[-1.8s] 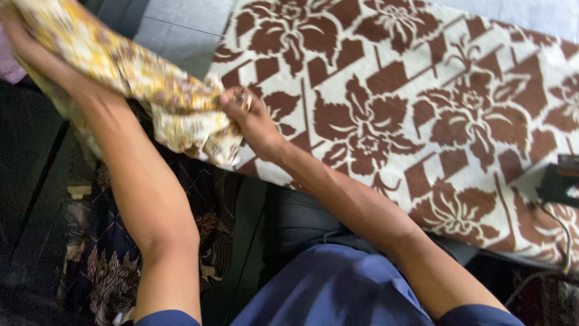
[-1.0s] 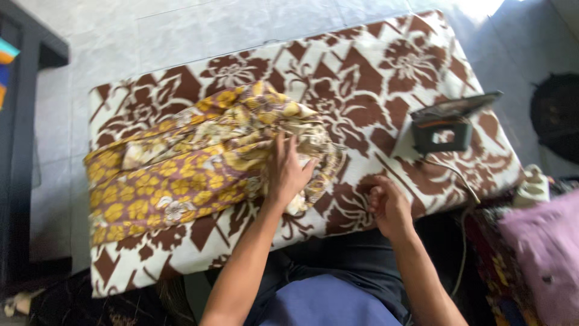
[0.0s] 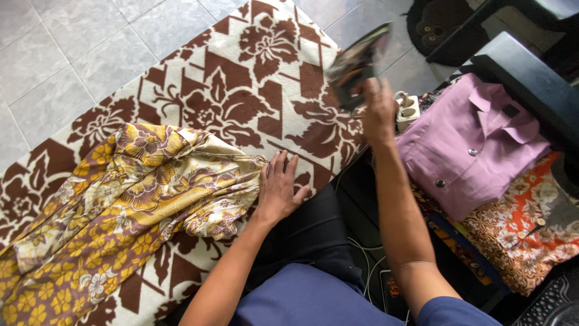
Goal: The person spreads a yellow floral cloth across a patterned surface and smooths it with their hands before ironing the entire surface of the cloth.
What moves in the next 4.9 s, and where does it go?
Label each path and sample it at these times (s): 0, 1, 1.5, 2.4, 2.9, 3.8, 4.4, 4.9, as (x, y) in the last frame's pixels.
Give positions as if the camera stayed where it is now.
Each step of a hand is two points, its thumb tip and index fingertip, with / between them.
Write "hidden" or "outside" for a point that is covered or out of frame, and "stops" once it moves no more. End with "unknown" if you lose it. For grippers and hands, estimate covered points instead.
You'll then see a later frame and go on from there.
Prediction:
yellow floral cloth: (131, 208) (127, 216) (142, 225) (148, 205) (156, 207) (153, 193) (158, 184) (161, 185)
dark clothes iron: (359, 68) (387, 87) stops
left hand: (308, 188)/(293, 155) (143, 261)/(121, 244) (146, 274)/(149, 271) (41, 95)/(36, 97) (165, 148)/(156, 133) (177, 145)/(158, 121) (183, 170)/(168, 154) (117, 284)/(102, 287)
right hand: (372, 81)/(361, 87) (271, 171)/(278, 173) (268, 134)/(277, 134) (189, 89)/(193, 94) (229, 116)/(239, 110) (221, 58)/(225, 62) (236, 73)/(260, 72) (262, 169)/(272, 170)

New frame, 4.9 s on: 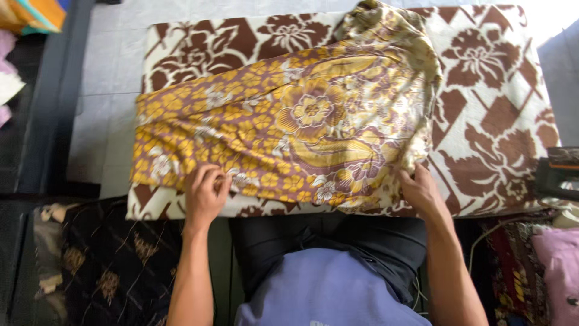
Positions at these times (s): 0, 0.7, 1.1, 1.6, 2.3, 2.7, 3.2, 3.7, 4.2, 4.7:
yellow floral cloth: (294, 122) (290, 127) (295, 125) (288, 145) (295, 118) (282, 123) (286, 114) (297, 118) (305, 126) (285, 129)
left hand: (231, 177)/(221, 172) (257, 167)/(256, 164) (203, 110)/(195, 95) (186, 112)/(177, 114) (177, 28)/outside (193, 124)/(162, 110) (131, 170)/(127, 186) (115, 171)/(112, 171) (126, 213)/(105, 217) (127, 203)/(101, 201)
right hand: (393, 168)/(397, 174) (452, 176)/(481, 178) (399, 52)/(418, 35) (388, 23)/(399, 15) outside (441, 88)/(475, 71) (432, 191)/(445, 200) (480, 182)/(478, 181) (495, 200)/(505, 205) (487, 208)/(500, 202)

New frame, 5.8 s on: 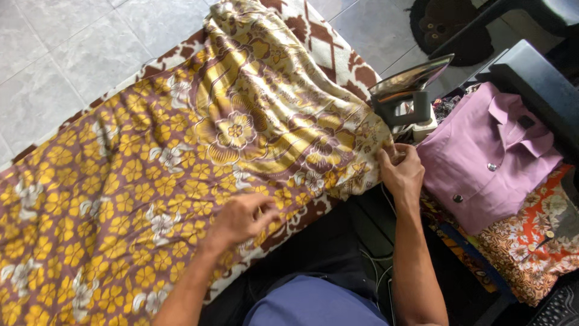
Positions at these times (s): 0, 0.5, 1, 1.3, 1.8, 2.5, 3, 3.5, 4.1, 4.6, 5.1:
yellow floral cloth: (176, 181) (197, 146) (204, 135) (203, 126) (205, 129) (184, 162) (184, 173) (171, 193) (179, 171) (191, 163) (191, 159)
left hand: (273, 211)/(272, 200) (277, 39)/(295, 22) (275, 17)/(279, 14) outside (307, 57)/(307, 41) (352, 205)/(350, 199) (378, 259)/(383, 245) (273, 241)/(253, 199) (135, 113)/(126, 103) (125, 99)/(119, 97) (115, 91)/(107, 96)
right hand: (381, 150)/(395, 150) (365, 138)/(373, 141) (374, 136)/(366, 123) (361, 120)/(378, 100) (362, 144)/(382, 138) (400, 156)/(398, 157) (425, 158)/(428, 156) (316, 155)/(323, 132) (269, 48)/(272, 36) outside (237, 3)/outside

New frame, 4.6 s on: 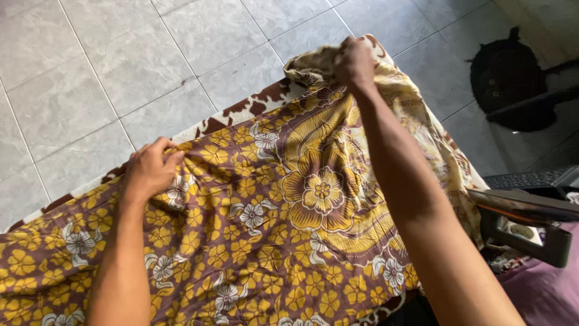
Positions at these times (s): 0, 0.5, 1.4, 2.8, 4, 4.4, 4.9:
yellow floral cloth: (235, 226) (239, 226) (247, 238) (253, 251) (238, 281) (218, 272) outside
left hand: (181, 154)/(173, 150) (172, 147)/(161, 150) (36, 239)/(18, 227) outside outside outside outside
right hand: (342, 53)/(340, 55) (327, 61)/(325, 52) (247, 139)/(235, 108) (157, 233)/(154, 192) outside outside outside

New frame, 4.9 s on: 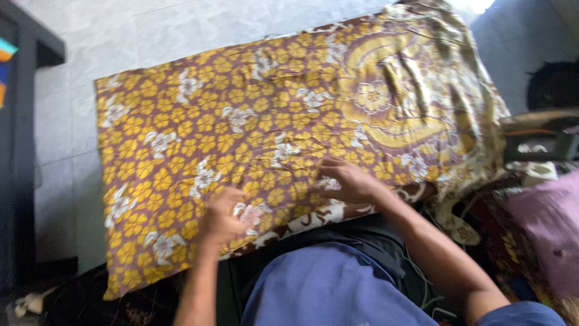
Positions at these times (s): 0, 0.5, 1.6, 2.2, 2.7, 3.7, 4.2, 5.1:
yellow floral cloth: (285, 136) (283, 129) (288, 113) stops
left hand: (253, 213)/(243, 197) (303, 209)/(300, 205) (156, 157)/(113, 160) (153, 162)/(128, 151) (237, 106)/(223, 86) (303, 73)/(296, 58) (308, 76)/(298, 55) (310, 73)/(299, 52)
right hand: (320, 193)/(316, 177) (359, 190)/(357, 185) (324, 129)/(329, 107) (287, 116)/(294, 90) (289, 89)/(297, 73) (302, 58)/(303, 37) (435, 33)/(445, 19) (423, 18)/(444, 5)

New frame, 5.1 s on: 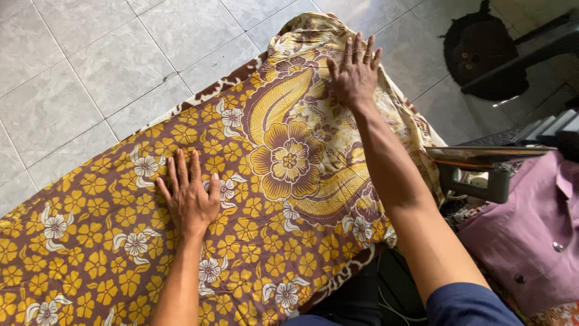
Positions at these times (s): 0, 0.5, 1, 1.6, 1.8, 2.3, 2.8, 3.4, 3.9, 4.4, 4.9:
dark clothes iron: (478, 170) (478, 170) (493, 178) (509, 169) (406, 227) (221, 227) (247, 259) (166, 242) (298, 215) outside outside
left hand: (215, 176)/(193, 151) (217, 186)/(194, 161) (347, 288)/(334, 239) outside/(361, 306) (256, 313)/(240, 282) outside/(173, 314) outside/(164, 314) outside/(172, 313) outside/(173, 311) outside outside
right hand: (328, 60)/(347, 36) (378, 180)/(397, 155) (489, 210)/(518, 216) (535, 185)/(545, 178) (408, 247)/(408, 227) (191, 228)/(204, 211) (217, 271)/(224, 244) (129, 252)/(137, 232) (276, 235)/(282, 214) outside outside

